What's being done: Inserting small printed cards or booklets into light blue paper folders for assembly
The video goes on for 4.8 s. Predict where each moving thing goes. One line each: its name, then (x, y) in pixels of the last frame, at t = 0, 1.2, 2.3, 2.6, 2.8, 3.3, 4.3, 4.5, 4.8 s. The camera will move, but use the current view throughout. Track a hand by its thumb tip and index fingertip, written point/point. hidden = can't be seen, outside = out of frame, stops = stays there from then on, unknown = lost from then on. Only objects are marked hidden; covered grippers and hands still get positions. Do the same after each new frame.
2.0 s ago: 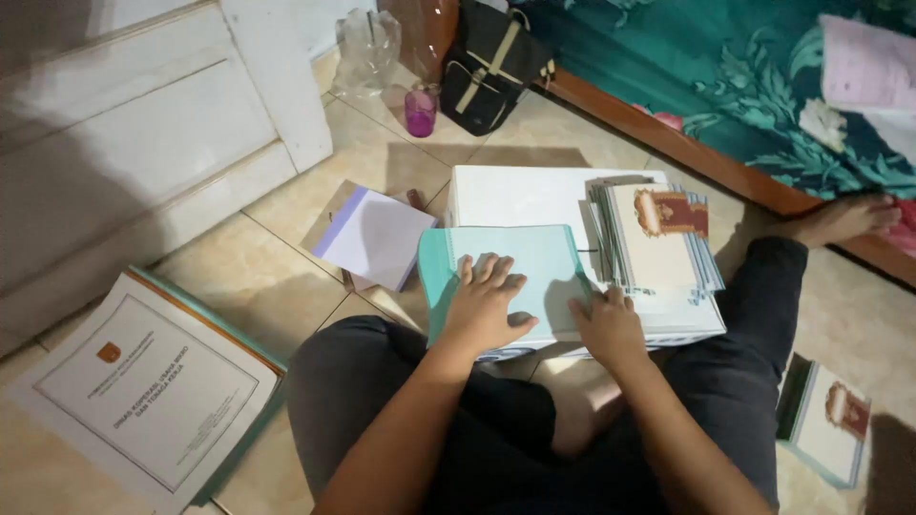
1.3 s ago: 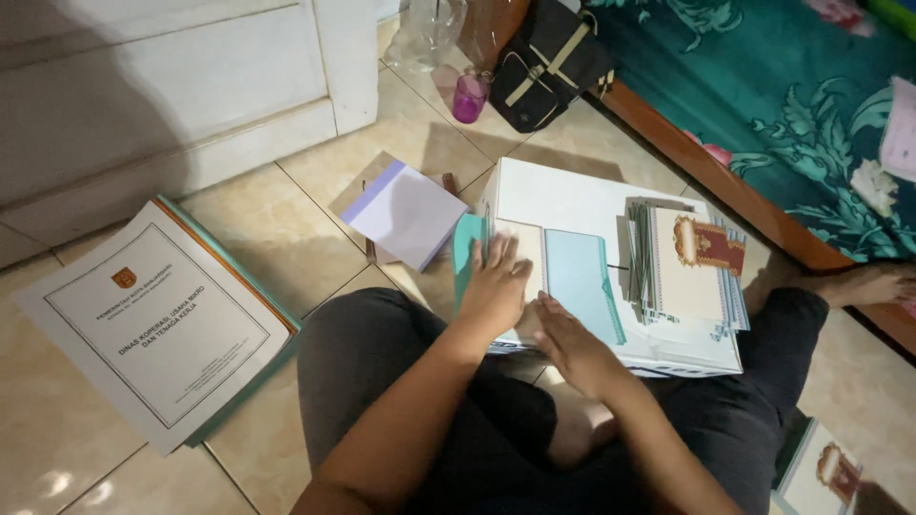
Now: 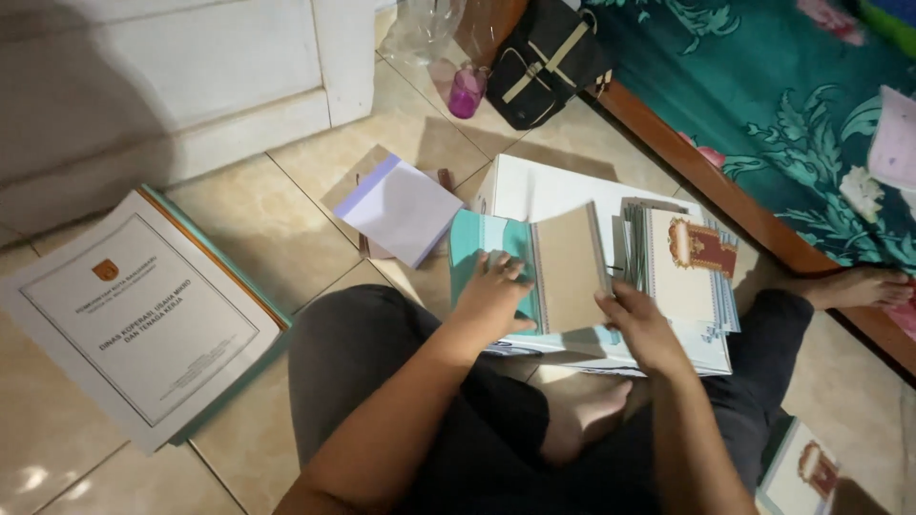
light blue and cream folding card with brown ornament: (551, 273) (492, 279) (696, 273) stops
light blue and cream folding card with brown ornament: (572, 289) (572, 289) (536, 288) (544, 286) (512, 280) (520, 286) (532, 280) (554, 278) (552, 280)
left hand: (533, 324)/(531, 285) (504, 278)/(497, 241) (566, 346)/(549, 297) (558, 308)/(547, 296) (521, 255)/(522, 248) (527, 296)/(529, 264) (534, 286)/(534, 255) (530, 292)/(531, 263) (531, 304)/(530, 276)
right hand: (600, 295)/(611, 286) (522, 366)/(527, 323) (595, 330)/(618, 325) (598, 325)/(607, 310) (520, 355)/(536, 309) (528, 278)/(533, 245) (558, 308)/(567, 290) (604, 305)/(618, 292) (601, 313)/(613, 292)

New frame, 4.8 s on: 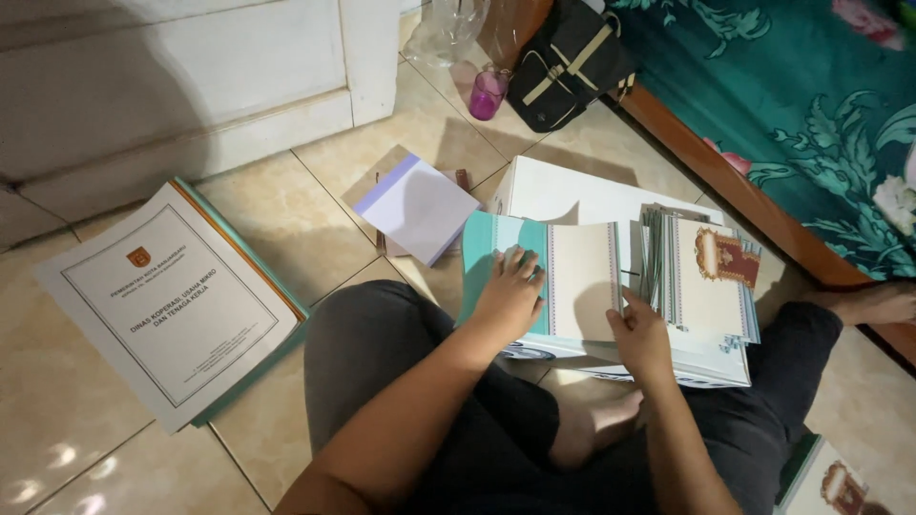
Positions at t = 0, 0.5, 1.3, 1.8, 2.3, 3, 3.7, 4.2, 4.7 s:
light blue and cream folding card with brown ornament: (563, 279) (534, 278) (508, 271) (503, 270) (507, 278) (512, 276) (508, 275) (508, 274) (707, 263)
left hand: (540, 302)/(541, 274) (534, 296)/(546, 281) (521, 279)/(532, 252) (522, 277)/(523, 245) (523, 283)/(514, 246) (524, 279)/(520, 244) (514, 273)/(509, 234) (509, 273)/(505, 234) (568, 311)/(576, 285)
right hand: (611, 315)/(624, 295) (572, 305)/(553, 283) (537, 317)/(539, 284) (528, 305)/(534, 272) (533, 370)/(538, 322) (529, 257)/(534, 224) (524, 289)/(531, 258) (540, 305)/(560, 266) (733, 294)/(745, 279)

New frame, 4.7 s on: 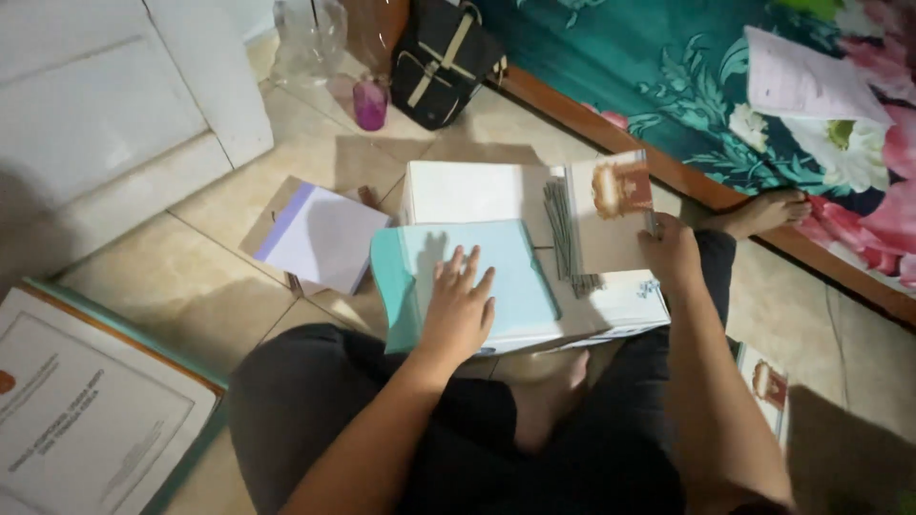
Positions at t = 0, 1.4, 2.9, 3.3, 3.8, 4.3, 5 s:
light blue and cream folding card with brown ornament: (465, 283) (414, 293) (484, 269) (419, 280) (425, 284) (428, 287) (445, 278)
left hand: (491, 299)/(493, 272) (448, 264)/(442, 219) (480, 309)/(466, 275) (402, 262)/(386, 221) (450, 275)/(441, 244) (434, 259)/(438, 242) (446, 270)/(435, 250)
right hand: (641, 235)/(648, 218) (469, 350)/(460, 305) (553, 268)/(552, 245) (452, 328)/(460, 286) (447, 257)/(449, 224) (463, 316)/(469, 278) (471, 310)/(475, 275)

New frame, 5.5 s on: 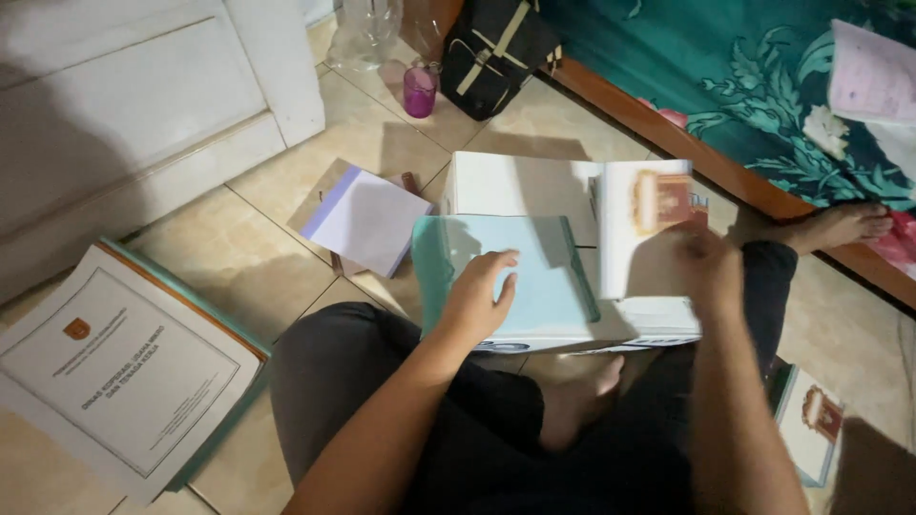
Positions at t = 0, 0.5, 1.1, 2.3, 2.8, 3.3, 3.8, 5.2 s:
light blue and cream folding card with brown ornament: (508, 275) (499, 268) (480, 265) (468, 274) (488, 252) (434, 271) (445, 272) (659, 224)
light blue and cream folding card with brown ornament: hidden hidden hidden (518, 256) (518, 256) (518, 256) (518, 256) (495, 268)
left hand: (514, 276)/(519, 256) (533, 305)/(527, 274) (522, 298)/(516, 272) (482, 272)/(486, 242) (498, 283)/(490, 256) (465, 264)/(461, 240) (469, 264)/(469, 238) (524, 301)/(510, 266)
right hand: (673, 247)/(678, 230) (564, 295)/(589, 280) (589, 273)/(585, 269) (505, 278)/(523, 259) (550, 219)/(563, 237) (468, 315)/(471, 274) (476, 313)/(483, 269) (568, 283)/(591, 277)

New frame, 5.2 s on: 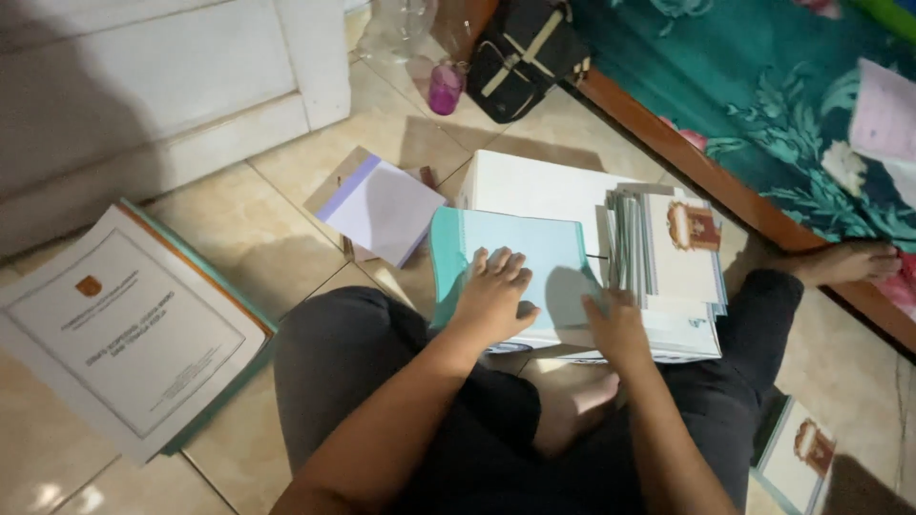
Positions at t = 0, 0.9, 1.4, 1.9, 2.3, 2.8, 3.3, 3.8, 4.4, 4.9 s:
light blue and cream folding card with brown ornament: (515, 275) (488, 271) (499, 264) (513, 261) (522, 257) (521, 260) (519, 260) (490, 258) (535, 234) (523, 275)
left hand: (539, 310)/(527, 274) (500, 272)/(500, 242) (478, 245)/(455, 214) (505, 248)/(490, 244) (506, 236)/(515, 242) (512, 247)/(518, 246) (512, 247)/(517, 245) (476, 236)/(477, 231) (492, 243)/(486, 244) (519, 286)/(515, 251)
right hand: (581, 297)/(603, 294) (514, 304)/(518, 266) (525, 271)/(552, 235) (536, 256)/(539, 251) (542, 250)/(537, 241) (540, 253)/(530, 241) (547, 249)/(533, 240) (547, 251)/(527, 253) (581, 283)/(589, 281) (546, 282)/(565, 265)

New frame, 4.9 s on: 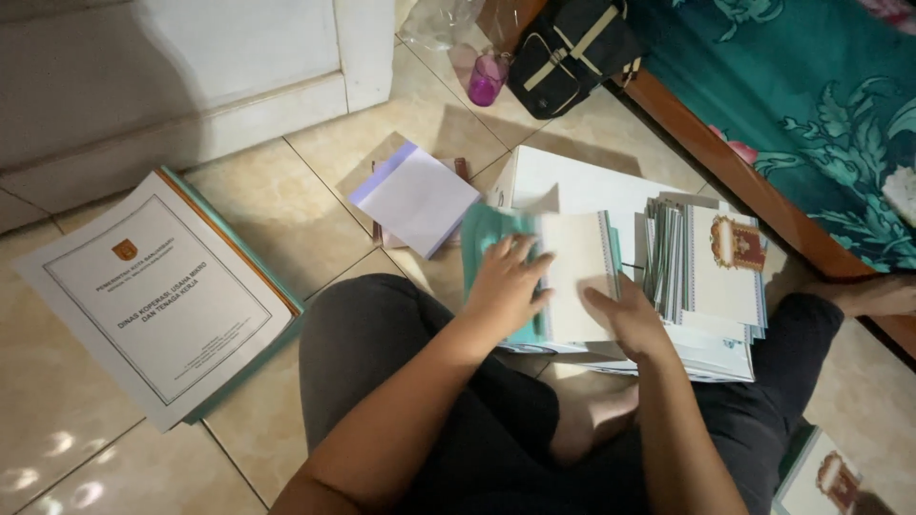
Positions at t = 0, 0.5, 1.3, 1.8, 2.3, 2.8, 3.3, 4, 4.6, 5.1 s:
light blue and cream folding card with brown ornament: (561, 278) (504, 273) (518, 275) (586, 264) (733, 283) (726, 277) (726, 277) hidden hidden hidden
light blue and cream folding card with brown ornament: (556, 276) (556, 276) (556, 276) (556, 276) (556, 276) (557, 289) (564, 247) (722, 276) (759, 276) (759, 276)
light blue sheet with teal edges: (602, 255) (602, 255) (602, 255) (602, 255) (602, 255) (602, 255) (602, 255) (633, 278) (614, 277) (631, 287)
left hand: (551, 287)/(550, 251) (499, 235)/(494, 202) (494, 250)/(463, 209) (535, 255)/(528, 237) (529, 266)/(492, 227) (561, 284)/(541, 249) (534, 247)/(528, 228) (532, 267)/(541, 249) (500, 249)/(459, 208) (496, 237)/(478, 218)
right hand: (578, 286)/(598, 270) (505, 307)/(522, 280) (513, 349)/(534, 311) (585, 286)/(599, 266) (725, 294)/(767, 283) (560, 297)/(592, 268) (560, 290)/(575, 262) (732, 291)/(745, 274) (822, 483)/(818, 394) (607, 321)/(621, 286)

